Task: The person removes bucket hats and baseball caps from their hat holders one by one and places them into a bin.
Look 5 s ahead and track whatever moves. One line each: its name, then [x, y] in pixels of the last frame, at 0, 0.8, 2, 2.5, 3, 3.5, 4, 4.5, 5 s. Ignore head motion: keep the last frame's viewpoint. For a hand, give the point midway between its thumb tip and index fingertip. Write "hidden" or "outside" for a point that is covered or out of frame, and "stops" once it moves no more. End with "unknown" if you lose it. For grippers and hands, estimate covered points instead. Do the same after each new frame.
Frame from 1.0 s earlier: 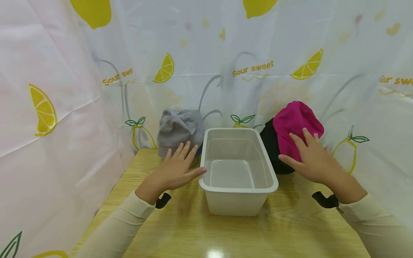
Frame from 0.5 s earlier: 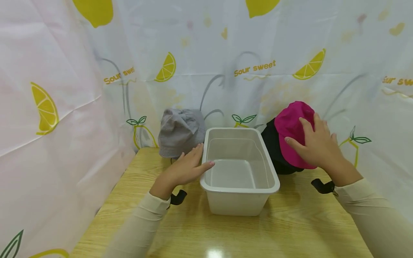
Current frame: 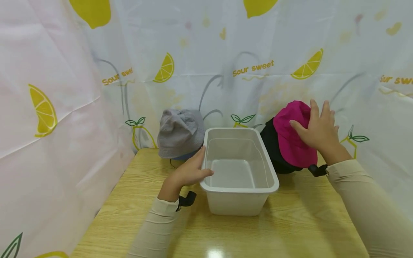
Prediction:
magenta baseball cap: [294, 130] [293, 131] [295, 131] [297, 127] [297, 117] [283, 113] [261, 120] [242, 130] [231, 140]
left hand: [208, 157] [202, 157] stops
right hand: [301, 110] [300, 112] [301, 114] [305, 109] [307, 95] [291, 90] [267, 96] [248, 106] [233, 119]

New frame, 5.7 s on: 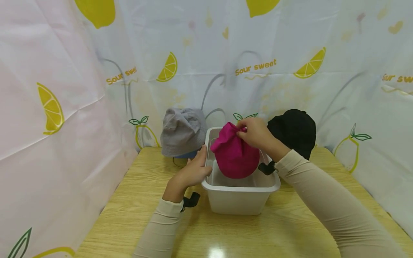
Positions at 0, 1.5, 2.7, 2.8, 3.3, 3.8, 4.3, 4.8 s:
magenta baseball cap: [235, 151] [232, 164] [232, 172] stops
right hand: [233, 132] [232, 149] [224, 162] [224, 161] [227, 138] [252, 107] [280, 95] [299, 103]

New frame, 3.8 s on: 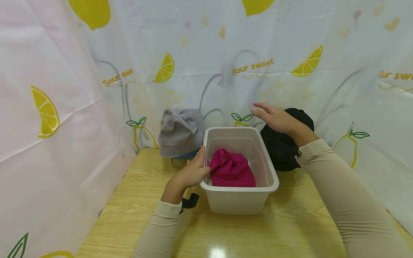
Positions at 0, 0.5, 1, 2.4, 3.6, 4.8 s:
plain black cap: [283, 142] [283, 142] [283, 142] [287, 136] [288, 133] [290, 117]
right hand: [249, 107] [277, 94] [297, 102] [296, 117] [297, 111] [303, 91]

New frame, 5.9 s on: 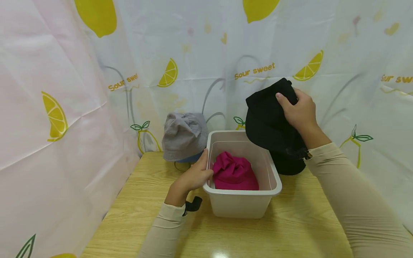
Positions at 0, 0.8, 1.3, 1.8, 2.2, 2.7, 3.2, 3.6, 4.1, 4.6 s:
plain black cap: [270, 118] [249, 131] [243, 138] [239, 143] [236, 149] [236, 153] [235, 158] [235, 161] [234, 165] [234, 166]
right hand: [279, 92] [252, 102] [245, 108] [242, 113] [239, 123] [238, 135] [235, 144] [236, 151] [235, 159] [235, 158]

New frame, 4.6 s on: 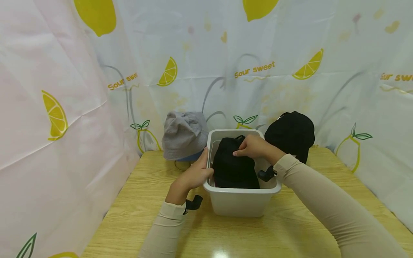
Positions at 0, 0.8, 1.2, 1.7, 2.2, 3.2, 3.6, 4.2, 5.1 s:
black baseball cap with white logo: [291, 135] [291, 135] [291, 135] [291, 135] [291, 135] [291, 135] [291, 135] [290, 143] [290, 143]
right hand: [235, 157] [235, 159] [235, 160] [234, 156] [243, 135] [270, 119] [285, 116] [300, 116] [299, 118]

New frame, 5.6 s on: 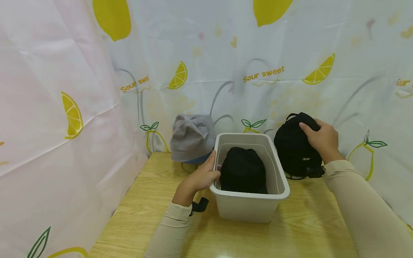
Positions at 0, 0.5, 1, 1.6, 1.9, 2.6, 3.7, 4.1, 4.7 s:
black baseball cap with white logo: [297, 145] [298, 142] [301, 141] [302, 134] [306, 130] [307, 122] [255, 128] [242, 135] [246, 151]
right hand: [306, 120] [307, 119] [309, 114] [314, 104] [318, 97] [317, 82] [254, 84] [246, 94] [247, 114]

